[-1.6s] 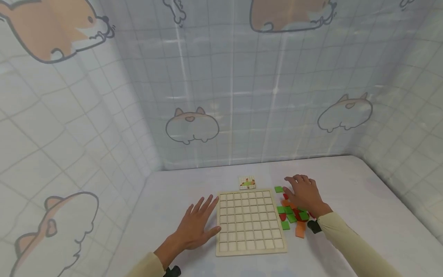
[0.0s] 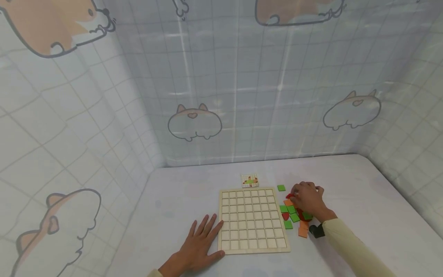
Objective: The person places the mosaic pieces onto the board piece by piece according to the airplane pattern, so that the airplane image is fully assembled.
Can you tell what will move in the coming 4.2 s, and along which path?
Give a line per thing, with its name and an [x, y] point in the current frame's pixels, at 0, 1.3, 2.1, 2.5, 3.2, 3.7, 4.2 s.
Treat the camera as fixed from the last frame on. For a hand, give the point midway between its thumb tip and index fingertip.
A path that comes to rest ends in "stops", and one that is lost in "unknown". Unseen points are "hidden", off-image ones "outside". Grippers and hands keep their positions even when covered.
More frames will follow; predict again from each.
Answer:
red quarter-circle mosaic piece: [290, 196] [284, 192] [275, 202] [273, 205] stops
right hand: [287, 199] [280, 195] [268, 202] [265, 205] [266, 208] [269, 207] [283, 213]

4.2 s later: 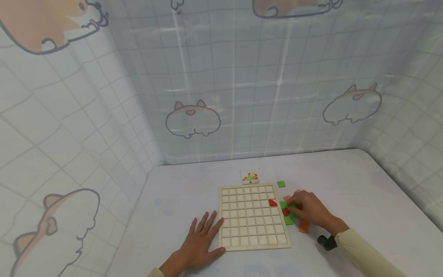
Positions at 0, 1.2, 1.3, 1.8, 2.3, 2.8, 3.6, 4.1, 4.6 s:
orange square mosaic piece: [303, 229] [302, 230] [302, 230] [303, 232] [299, 230] [288, 221] [281, 212] [276, 212] [275, 211]
right hand: [283, 210] [296, 234] [296, 235] [298, 240] [295, 236] [286, 228] [277, 219] [272, 217] [271, 217]

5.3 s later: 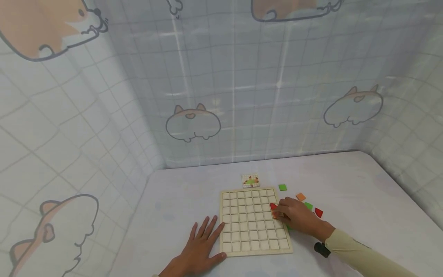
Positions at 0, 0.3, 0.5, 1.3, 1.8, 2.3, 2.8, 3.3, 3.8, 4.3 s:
red quarter-circle mosaic piece: [318, 212] [318, 212] [318, 212] hidden hidden hidden [319, 211] [318, 212] [316, 211] [306, 211]
right hand: [271, 219] [272, 215] [272, 216] [280, 218] [293, 221] [304, 216] [316, 217] [316, 218] [315, 216] [303, 216]

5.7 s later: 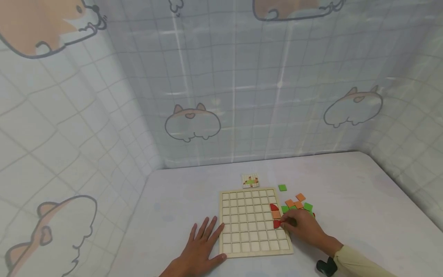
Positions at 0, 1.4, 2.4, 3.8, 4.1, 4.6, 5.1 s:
right hand: [276, 227] [271, 229] [274, 227] [300, 219] [303, 214] [300, 203] [298, 204]

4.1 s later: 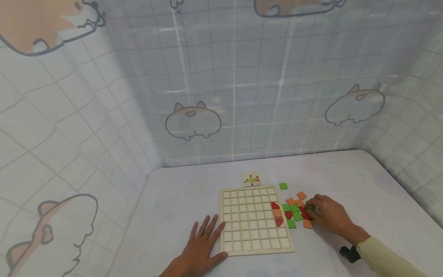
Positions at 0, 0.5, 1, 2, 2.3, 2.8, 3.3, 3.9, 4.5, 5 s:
orange square mosaic piece: [302, 195] [302, 195] [304, 197] [307, 200] [306, 199] [286, 205] [274, 210] [268, 214] stops
right hand: [304, 213] [301, 201] [298, 202] [302, 206] [302, 206] [281, 209] [269, 217] [265, 218] [265, 218] [271, 218]

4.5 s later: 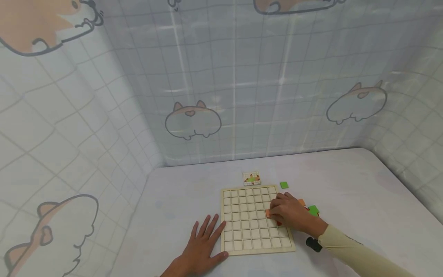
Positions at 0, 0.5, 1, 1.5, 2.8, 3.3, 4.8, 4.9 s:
orange square mosaic piece: [309, 223] [309, 223] [309, 223] [309, 223] [307, 223] [308, 228] [282, 223] [279, 222]
right hand: [266, 218] [271, 218] [283, 215] [294, 208] [302, 230] [302, 235] [279, 230] [277, 228]

